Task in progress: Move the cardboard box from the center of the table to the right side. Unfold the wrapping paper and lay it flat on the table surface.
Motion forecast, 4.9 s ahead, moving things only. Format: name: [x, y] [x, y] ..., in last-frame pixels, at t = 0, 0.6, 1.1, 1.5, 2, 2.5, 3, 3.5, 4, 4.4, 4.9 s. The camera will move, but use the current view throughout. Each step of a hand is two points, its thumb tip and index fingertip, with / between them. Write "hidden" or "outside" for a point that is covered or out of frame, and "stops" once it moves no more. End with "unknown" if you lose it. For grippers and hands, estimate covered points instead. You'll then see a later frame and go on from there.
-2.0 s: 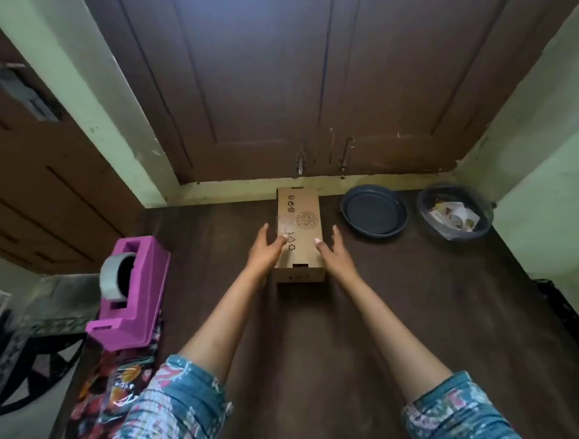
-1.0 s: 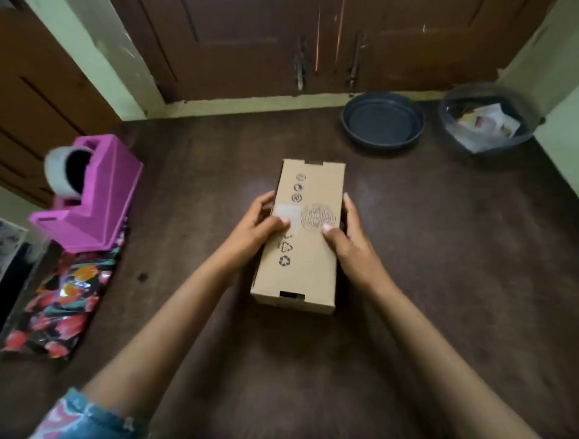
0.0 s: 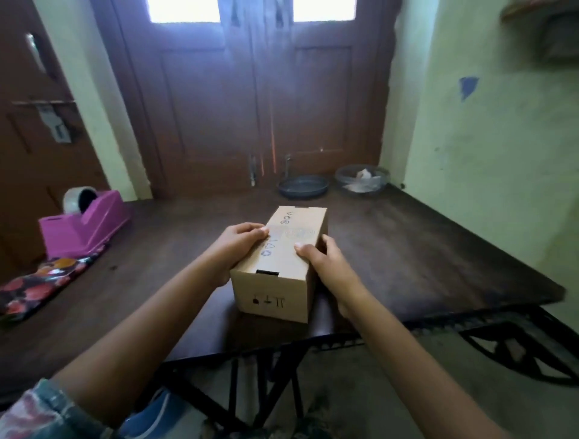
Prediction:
brown cardboard box: [282, 261] [398, 248] [420, 248] [435, 241] hidden hidden hidden hidden [428, 242] stops
pink tape dispenser: [85, 224] [85, 224] [85, 224] [85, 224] [85, 224] [83, 224] [89, 229] [120, 251] [120, 260] [119, 243] [118, 260]
tulip-print wrapping paper: [47, 281] [47, 281] [47, 281] [47, 281] [47, 281] [60, 281] [64, 289] [96, 334] [80, 353] outside [224, 251]
left hand: [272, 230]/[273, 228] [399, 224]/[404, 209] [406, 213]/[410, 209] [327, 218]/[330, 208] [44, 257]/[50, 249] [65, 269]/[33, 281] [68, 276]/[44, 280] [83, 317]/[75, 321] [67, 346]/[61, 339] outside/[3, 309] [212, 243]/[194, 230]
right hand: [292, 245]/[310, 234] [422, 229]/[453, 228] [431, 238]/[443, 211] [363, 222]/[365, 212] [97, 259]/[99, 253] [58, 235]/[79, 218] [73, 232]/[88, 218] [100, 260]/[117, 239] [104, 282]/[114, 251] [106, 276]/[109, 255] [252, 233]/[249, 231]

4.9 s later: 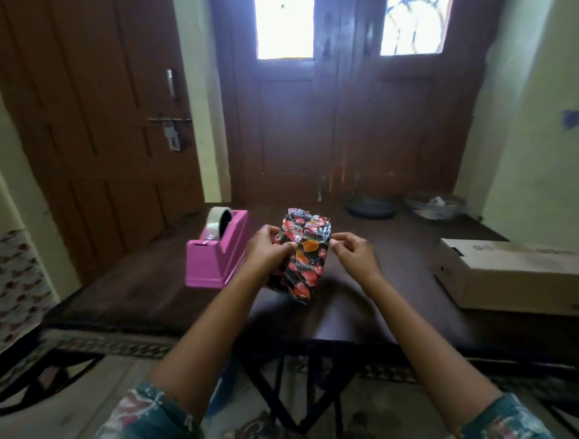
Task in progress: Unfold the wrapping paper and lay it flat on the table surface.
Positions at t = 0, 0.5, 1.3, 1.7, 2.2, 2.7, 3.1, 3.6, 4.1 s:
tulip-print wrapping paper: [303, 253] [316, 265] [316, 260] [318, 256] [322, 257] [315, 256] [329, 255] [326, 256] [337, 252]
left hand: [296, 245]/[280, 232] [299, 259]/[302, 251] [297, 262]/[303, 262] [304, 275]/[305, 260] [305, 275]/[303, 264] [302, 277]/[302, 258] [302, 277]/[301, 260] [305, 260]/[307, 251] [308, 261]/[308, 253]
right hand: [328, 242]/[325, 239] [328, 264]/[337, 244] [314, 268]/[323, 269] [325, 260]/[334, 269] [339, 239]/[343, 234] [319, 257]/[328, 254] [361, 242]/[364, 239] [327, 238]/[326, 238] [359, 222]/[358, 209]

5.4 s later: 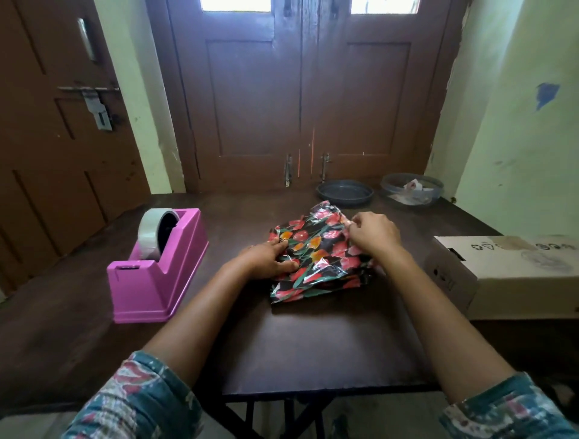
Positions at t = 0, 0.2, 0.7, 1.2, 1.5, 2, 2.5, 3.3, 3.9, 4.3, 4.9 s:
tulip-print wrapping paper: [318, 253] [318, 254] [326, 243] [330, 239] [329, 240] [294, 260] [316, 255] [315, 264] [317, 255] [307, 230] [310, 252]
left hand: [298, 263]/[287, 239] [299, 248]/[293, 244] [323, 255]/[326, 243] [322, 246]/[323, 244] [332, 245]/[334, 235] [270, 234]/[277, 196] [278, 219]/[282, 221] [259, 230]/[260, 202] [258, 213]/[247, 204] [215, 214]/[206, 201] [237, 206]/[220, 198]
right hand: [350, 222]/[356, 222] [348, 241]/[360, 250] [366, 227]/[368, 228] [340, 241]/[345, 244] [343, 254]/[344, 250] [361, 261]/[359, 252] [347, 243]/[348, 241] [367, 245]/[366, 220] [388, 215]/[383, 225] [415, 216]/[407, 223] [371, 191]/[371, 194]

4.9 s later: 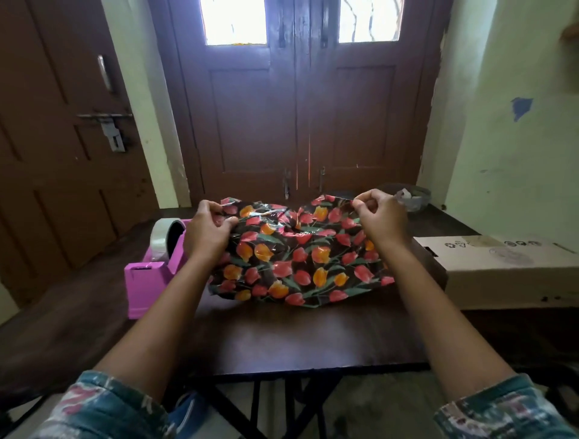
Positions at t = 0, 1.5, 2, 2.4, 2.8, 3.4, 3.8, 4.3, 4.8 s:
tulip-print wrapping paper: [301, 253] [281, 319] [294, 298] [296, 280] [299, 283] [304, 285] [306, 281] [309, 275] [305, 272]
left hand: [236, 214]/[221, 208] [234, 288]/[242, 268] [275, 271]/[259, 254] [278, 267]/[249, 246] [250, 228]/[231, 221] [249, 221]/[238, 214] [253, 218]/[248, 191] [291, 243]/[285, 226] [283, 233]/[278, 220]
right hand: [353, 198]/[354, 201] [345, 285]/[332, 268] [320, 272]/[326, 261] [298, 247]/[311, 237] [268, 270]/[273, 242] [268, 298]/[260, 269] [277, 266]/[270, 255] [326, 213]/[330, 194] [363, 211]/[355, 210]

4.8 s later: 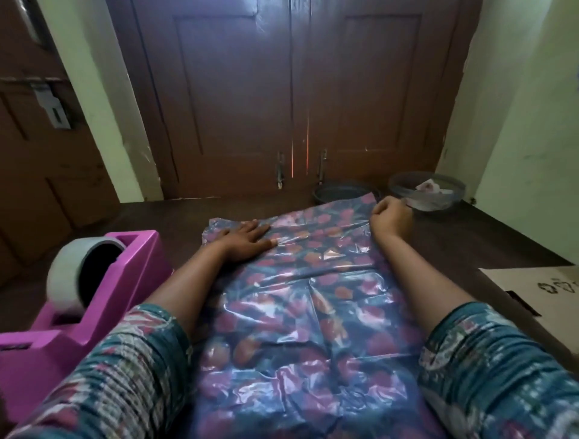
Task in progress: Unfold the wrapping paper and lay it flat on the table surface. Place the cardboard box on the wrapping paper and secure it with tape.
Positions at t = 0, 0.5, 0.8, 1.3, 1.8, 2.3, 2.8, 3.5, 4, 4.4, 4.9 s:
brown cardboard box: [546, 312] [546, 312] [546, 312] [546, 312] [546, 312] [569, 297] [321, 242] [305, 272] [304, 281] stops
tulip-print wrapping paper: [306, 308] [309, 334] [299, 356] [315, 379] [318, 422] [318, 422] [318, 422] [318, 422] [306, 342] [304, 337] [321, 385]
left hand: [274, 241]/[268, 222] [282, 237]/[268, 219] [284, 293]/[273, 260] [259, 351]/[250, 304] [502, 274]/[453, 273] [547, 273]/[488, 255] [259, 223]/[257, 218] [239, 240]/[239, 241] [229, 218]/[221, 221] [222, 227]/[215, 223] [195, 203]/[180, 194]
right hand: [382, 213]/[371, 210] [338, 227]/[349, 207] [316, 314]/[321, 271] [349, 350]/[357, 303] outside outside [406, 240]/[420, 225] [401, 233]/[398, 249] [364, 218]/[368, 216] [363, 197]/[364, 204] [409, 185]/[412, 185]

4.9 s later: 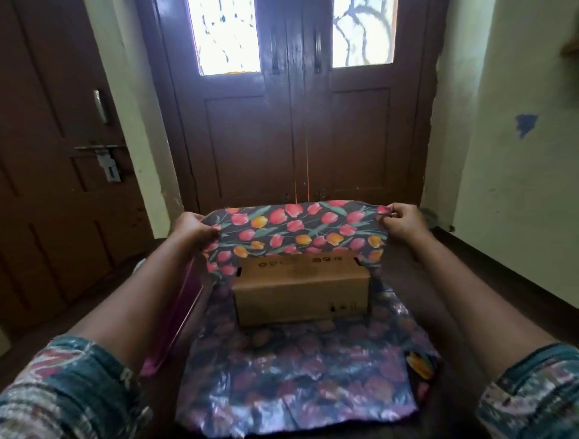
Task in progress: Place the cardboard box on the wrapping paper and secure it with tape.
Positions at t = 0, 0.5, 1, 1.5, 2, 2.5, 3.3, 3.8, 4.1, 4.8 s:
tulip-print wrapping paper: [301, 330] [305, 376] [304, 395] [299, 346] [300, 337] [296, 333] [294, 335] [293, 339] [291, 339] [294, 334]
left hand: [222, 233]/[211, 227] [193, 288]/[208, 288] [255, 289]/[253, 258] [262, 286]/[275, 263] [287, 284]/[296, 248] [297, 279]/[308, 247] [265, 290]/[270, 261] [270, 272]/[272, 254] [275, 281]/[276, 264] [282, 300]/[289, 276]
right hand: [375, 215]/[376, 216] [397, 273]/[385, 274] [370, 269]/[361, 237] [316, 311]/[315, 272] [321, 307]/[322, 253] [312, 317]/[322, 259] [323, 315]/[325, 265] [316, 300]/[318, 267] [294, 326]/[291, 283] [299, 326]/[311, 272]

